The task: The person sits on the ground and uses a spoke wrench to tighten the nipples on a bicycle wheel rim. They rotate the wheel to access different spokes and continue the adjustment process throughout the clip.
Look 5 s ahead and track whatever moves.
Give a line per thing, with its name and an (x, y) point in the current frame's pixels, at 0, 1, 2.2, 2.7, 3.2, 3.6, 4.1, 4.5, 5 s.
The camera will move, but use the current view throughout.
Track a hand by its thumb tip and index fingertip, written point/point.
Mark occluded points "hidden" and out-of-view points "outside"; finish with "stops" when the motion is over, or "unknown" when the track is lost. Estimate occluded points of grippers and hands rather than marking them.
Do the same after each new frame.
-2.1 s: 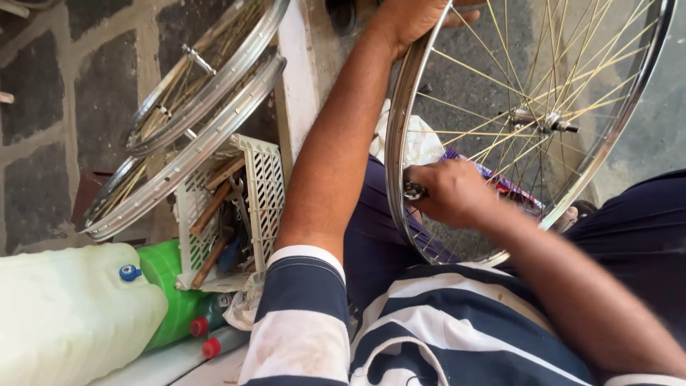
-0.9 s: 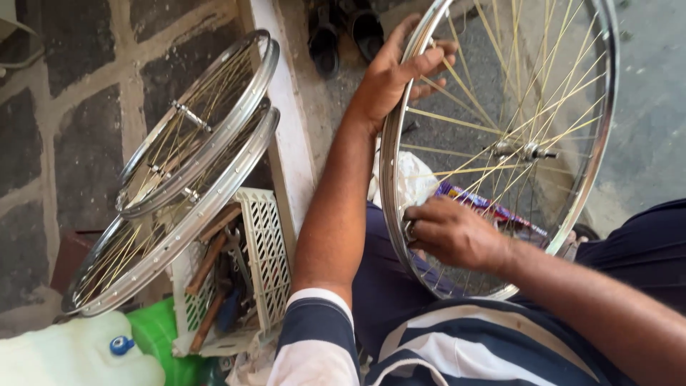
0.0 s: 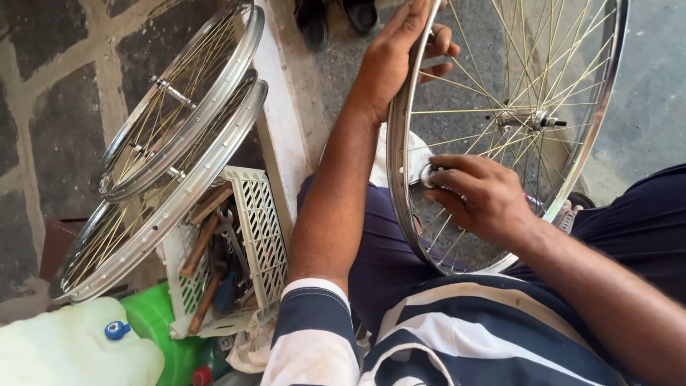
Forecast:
chrome spoked bicycle wheel: (521, 120) (528, 119) (525, 116) (523, 117) (524, 119) (526, 120) (529, 123) (525, 122) (582, 57)
small round metal spoke wrench: (431, 176) (417, 185) (413, 186) (411, 185) (411, 187) (416, 190) (417, 191) (446, 214) outside
left hand: (416, 7)/outside (418, 10)/(442, 4) (408, 15)/outside (404, 15)/(430, 6) (409, 19)/(436, 11) (412, 19)/(437, 9) (412, 14)/(435, 9) (405, 18)/(428, 15) (622, 8)/outside
right hand: (429, 196)/(434, 181) (413, 199)/(415, 176) (407, 200)/(410, 177) (408, 199)/(404, 178) (409, 199)/(409, 178) (411, 196)/(416, 180) (414, 210)/(422, 199) (444, 217)/(450, 211) outside

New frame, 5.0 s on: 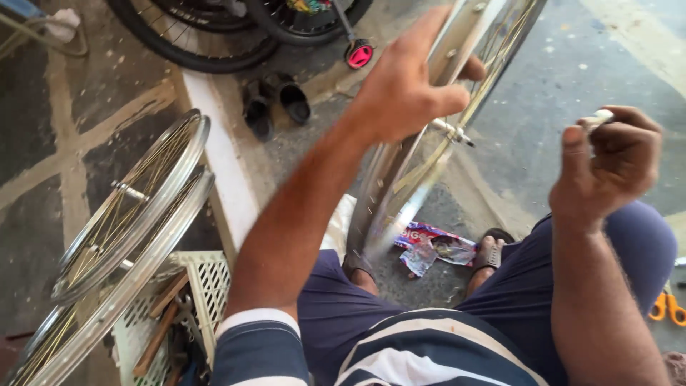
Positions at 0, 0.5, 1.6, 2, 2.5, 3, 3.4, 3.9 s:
chrome spoked bicycle wheel: (442, 129) (436, 111) (434, 140) (409, 186) (415, 173) stops
small round metal spoke wrench: (595, 120) hidden (470, 94) (416, 153) (343, 218) (344, 224) (351, 224) (345, 224)
left hand: (452, 99)/(464, 26) (389, 102)/(366, 25) (391, 233)/(380, 179) (344, 141)/(334, 94) (340, 147)/(327, 103) (340, 144)/(327, 105) (342, 144)/(328, 105) (345, 145)/(334, 109)
right hand: (567, 131)/(593, 136) (679, 189)/(666, 190) (471, 103)/(473, 103) (414, 158)/(426, 154) (347, 232)/(346, 219) (351, 235)/(348, 216) (351, 238)/(354, 229) (350, 241)/(351, 224)

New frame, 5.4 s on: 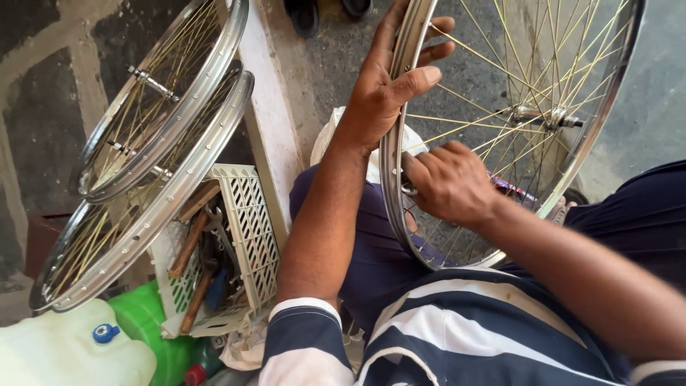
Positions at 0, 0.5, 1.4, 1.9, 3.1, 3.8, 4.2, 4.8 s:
chrome spoked bicycle wheel: (532, 116) (537, 114) (533, 111) (535, 116) (531, 121) (517, 118) (502, 118) (498, 168)
small round metal spoke wrench: (408, 187) (407, 175) (407, 183) (415, 179) (411, 169) (426, 165) (439, 158) (511, 141)
left hand: (430, 77)/(410, 1) (432, 75)/(414, 2) (429, 63)/outside (439, 61)/outside (408, 43)/outside (425, 44)/outside (458, 31)/outside (350, 103)/(353, 64)
right hand: (413, 189)/(417, 169) (401, 187)/(410, 178) (414, 188)/(420, 172) (413, 191)/(421, 177) (415, 172)/(409, 162) (416, 178)/(421, 157) (446, 171)/(448, 157) (484, 150)/(480, 141)

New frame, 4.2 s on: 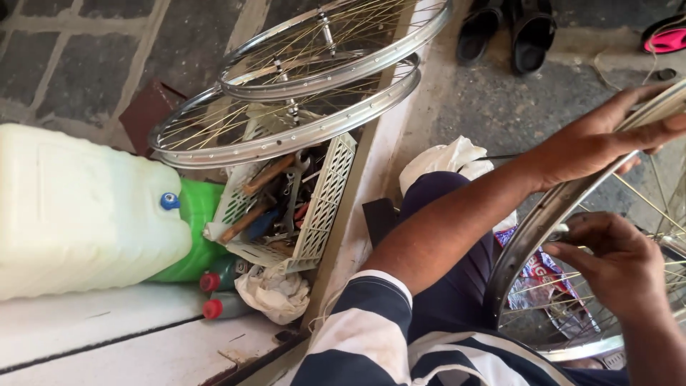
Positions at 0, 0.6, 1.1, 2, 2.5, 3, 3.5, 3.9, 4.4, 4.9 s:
chrome spoked bicycle wheel: (638, 231) (607, 271) (589, 258) (592, 253) (585, 255) (588, 254) (597, 239) (597, 235) (655, 227) outside
small round metal spoke wrench: (557, 231) (636, 254) (600, 246) (597, 243) (603, 244) (603, 242) (596, 240) (593, 236) (583, 235) (562, 232)
smartphone in dark flip case: (379, 220) (379, 220) (384, 211) (385, 218) (385, 216) (383, 215) (382, 215) (383, 216) (400, 209) (400, 209)
left hand: (657, 136)/(668, 86) (513, 141)/(526, 112) (415, 231)/(381, 218) (371, 234)/(363, 224) (368, 240)/(352, 225) (403, 252)/(386, 235) (389, 240)/(357, 226) (367, 233)/(333, 232) (418, 285)/(436, 279) outside
right hand: (557, 245)/(566, 235) (600, 248)/(603, 239) (577, 253)/(600, 241) (570, 249)/(600, 239) (577, 249)/(595, 232) (576, 248)/(600, 233) (571, 247)/(603, 237) (568, 246)/(600, 235) (565, 241)/(593, 229) (548, 240)/(575, 227)

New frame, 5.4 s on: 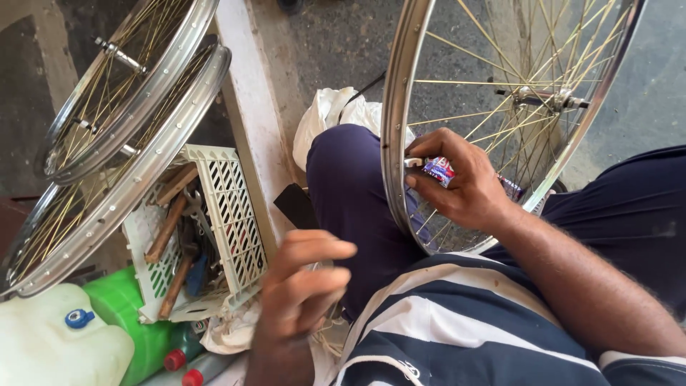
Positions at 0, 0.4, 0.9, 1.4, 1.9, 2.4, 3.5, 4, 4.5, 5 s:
chrome spoked bicycle wheel: (533, 99) (511, 101) (506, 105) (536, 92) (553, 91) (545, 112) (536, 113) (539, 115) (542, 114) (546, 113)
small round metal spoke wrench: (414, 163) (411, 159) (411, 159) (405, 165) (404, 169) (399, 178) (391, 187) (399, 188) (395, 180) (403, 188)
left hand: (340, 284)/(336, 272) (360, 245)/(357, 236) (348, 244)/(353, 225) (428, 320)/(429, 279) (508, 294)/(515, 222) (433, 14)/outside (417, 45)/outside (414, 48)/(418, 11) unknown
right hand: (408, 178)/(416, 157) (405, 173)/(415, 152) (403, 176)/(414, 151) (403, 187)/(412, 157) (404, 193)/(411, 164) (400, 198)/(405, 169) (400, 185)/(396, 170) (399, 198)/(404, 182) (399, 190)/(382, 174) (401, 201)/(406, 178)

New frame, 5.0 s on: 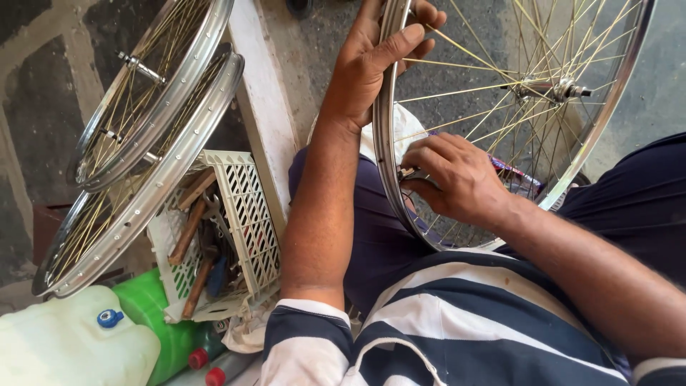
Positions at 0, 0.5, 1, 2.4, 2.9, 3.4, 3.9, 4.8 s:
chrome spoked bicycle wheel: (538, 89) (531, 89) (523, 93) (521, 88) (524, 89) (527, 90) (533, 87) (545, 83)
small round metal spoke wrench: (407, 173) (410, 195) (422, 155) (403, 159) (406, 161) (408, 168) stops
left hand: (413, 33)/outside (414, 20)/outside (399, 19)/(413, 4) (407, 30)/outside (420, 39)/outside (422, 44)/outside (417, 44)/(412, 0) (423, 50)/(415, 7)
right hand: (406, 185)/(408, 163) (410, 210)/(416, 197) (434, 169)/(420, 151) (400, 164)/(402, 148) (405, 168)/(410, 152) (406, 175)/(411, 163) (406, 179)/(412, 161) (414, 186)/(413, 173)

